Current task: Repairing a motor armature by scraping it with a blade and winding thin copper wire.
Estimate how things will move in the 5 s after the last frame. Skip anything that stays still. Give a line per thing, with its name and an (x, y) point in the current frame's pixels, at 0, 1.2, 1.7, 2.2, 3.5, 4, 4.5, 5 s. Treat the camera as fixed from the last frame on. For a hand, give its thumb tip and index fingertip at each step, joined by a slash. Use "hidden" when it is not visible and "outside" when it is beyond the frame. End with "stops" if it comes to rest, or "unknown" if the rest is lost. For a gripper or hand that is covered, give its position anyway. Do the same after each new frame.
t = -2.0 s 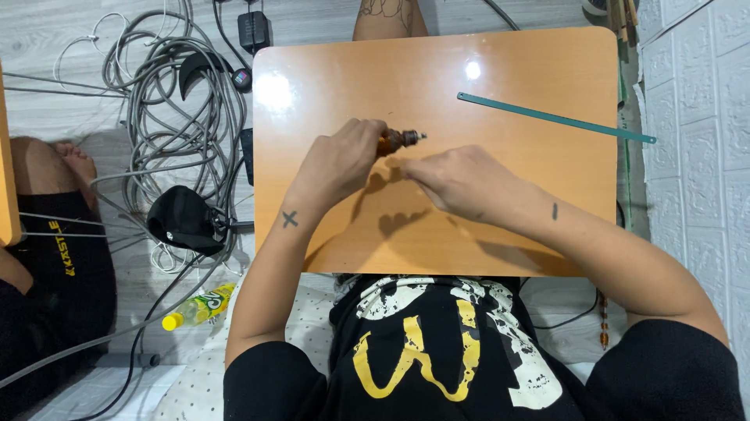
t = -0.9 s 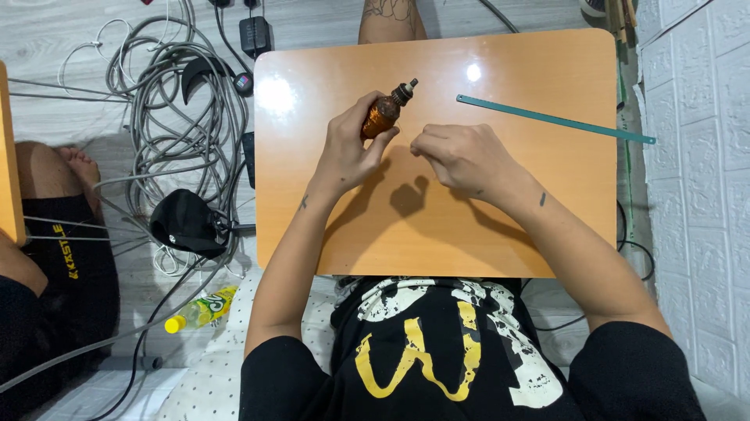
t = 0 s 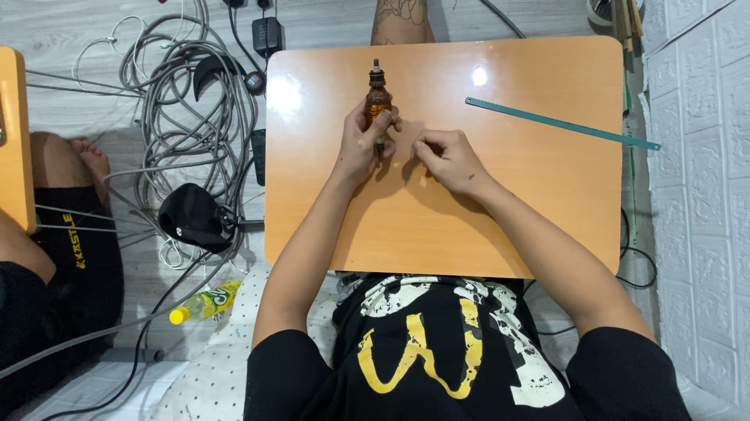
copper-wound motor armature: (377, 108) (407, 137) (410, 133) (410, 137) (384, 116) (396, 128) (405, 136) (409, 139)
left hand: (389, 112)/(391, 97) (419, 149)/(423, 146) (418, 139)/(422, 144) (428, 151)/(431, 127) (402, 120)/(395, 107) (417, 138)/(406, 113) (418, 149)/(417, 121) (419, 150)/(420, 125)
right hand: (416, 143)/(413, 157) (420, 135)/(421, 127) (422, 136)/(425, 122) (419, 139)/(427, 108) (491, 355)/(456, 371) (425, 137)/(413, 116) (417, 137)/(420, 124) (420, 138)/(426, 130)

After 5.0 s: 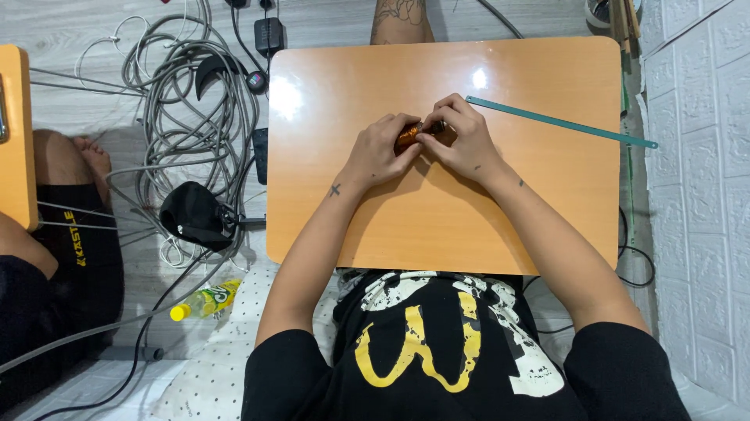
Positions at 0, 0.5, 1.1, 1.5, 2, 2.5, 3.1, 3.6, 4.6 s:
right hand: (421, 134)/(427, 126) (427, 135)/(428, 122) (426, 130)/(424, 122) (432, 135)/(428, 131) (437, 143)/(437, 139) (437, 151)/(438, 146) (443, 126)/(433, 123) (435, 138)/(429, 132) (421, 146)/(417, 139)

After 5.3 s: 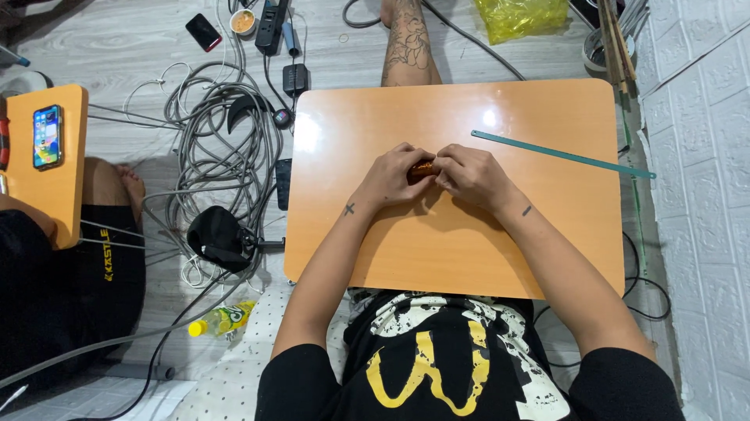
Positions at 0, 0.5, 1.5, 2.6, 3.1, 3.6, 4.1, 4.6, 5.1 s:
copper-wound motor armature: (422, 171) (422, 171) (421, 170) (423, 168) (427, 145) (436, 147) (442, 148) (434, 159) (435, 159)
left hand: (433, 184)/(436, 161) (431, 186)/(434, 163) (431, 182)/(433, 161) (435, 177)/(437, 155) (425, 143)/(428, 130) (431, 145)/(432, 140) (428, 150)/(431, 149) (418, 145)/(422, 142) (357, 120)/(362, 119)
right hand: (436, 169)/(435, 164) (435, 181)/(429, 173) (441, 189)/(434, 171) (444, 163)/(441, 132) (424, 160)/(429, 124) (423, 156)/(425, 133) (428, 159)/(434, 133) (422, 176)/(425, 146) (428, 171)/(429, 143)

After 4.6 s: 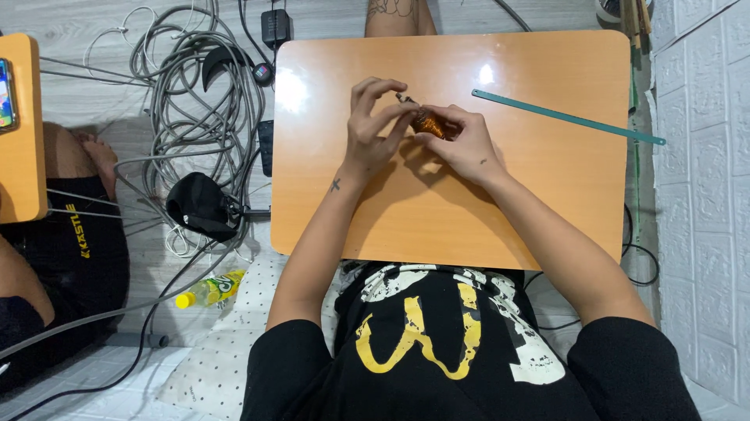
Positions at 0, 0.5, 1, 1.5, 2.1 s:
copper-wound motor armature: (431, 124) (432, 123) (468, 124) (517, 102) (542, 75)
left hand: (414, 108)/(418, 105) (345, 78)/(350, 77) (202, 53)/(202, 44) (88, 110)/(87, 131) (199, 59)/(149, 38)
right hand: (417, 143)/(421, 109) (424, 137)/(426, 106) (464, 140)/(457, 100) (508, 112)/(516, 80) (532, 83)/(551, 52)

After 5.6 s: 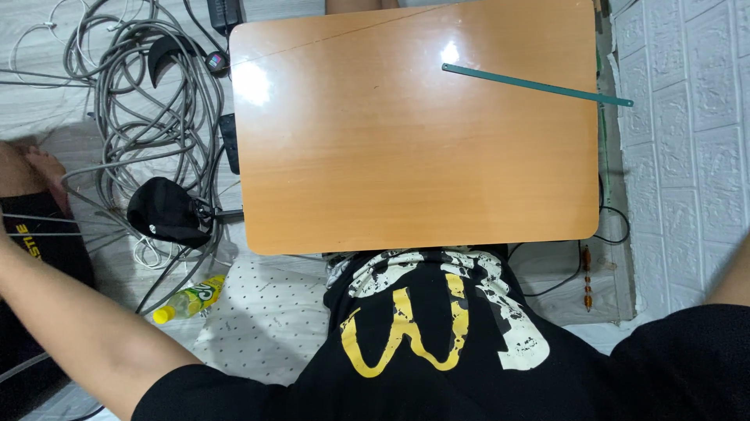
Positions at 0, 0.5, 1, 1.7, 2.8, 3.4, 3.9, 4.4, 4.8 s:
copper-wound motor armature: hidden hidden outside (478, 93) hidden (497, 101) stops
teal hacksaw blade: (537, 85) (537, 85) (537, 85) (537, 85) (537, 85) (537, 85) (537, 85) (544, 77) (444, 52)
thin copper wire strand: hidden hidden (389, 97) (417, 135) (433, 113) (456, 73) hidden hidden hidden

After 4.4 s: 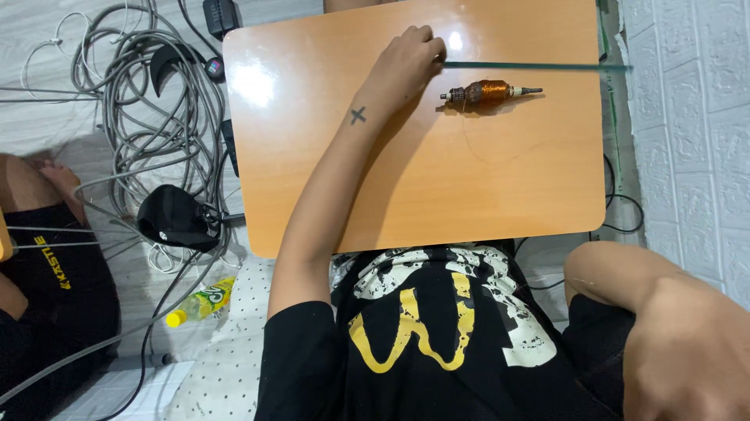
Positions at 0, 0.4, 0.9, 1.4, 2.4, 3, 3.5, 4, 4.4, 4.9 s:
teal hacksaw blade: (537, 67) (428, 49) (268, 124) (345, 144) (343, 126) (381, 83) (343, 46) (345, 47) (355, 47) (379, 42)
thin copper wire strand: hidden hidden (359, 103) (386, 87) (353, 142) (377, 88) (373, 91) (371, 95) stops
left hand: (438, 66)/(434, 60) (336, 49)/(339, 48) (248, 15)/(251, 25) (363, 70)/(381, 74) (308, 69)/(301, 46) (374, 118)/(378, 105) (358, 96)/(365, 86) (361, 104)/(365, 63) (368, 109)/(373, 69) (371, 108)/(375, 74)
right hand: (742, 400)/(735, 372) (697, 379)/(706, 342) (363, 115)/(369, 119) (381, 86)/(386, 91) (356, 141)/(354, 143) (375, 87)/(378, 90) (377, 91)/(373, 91) (372, 97)/(377, 101) (366, 101)/(367, 103) (374, 96)/(378, 97)

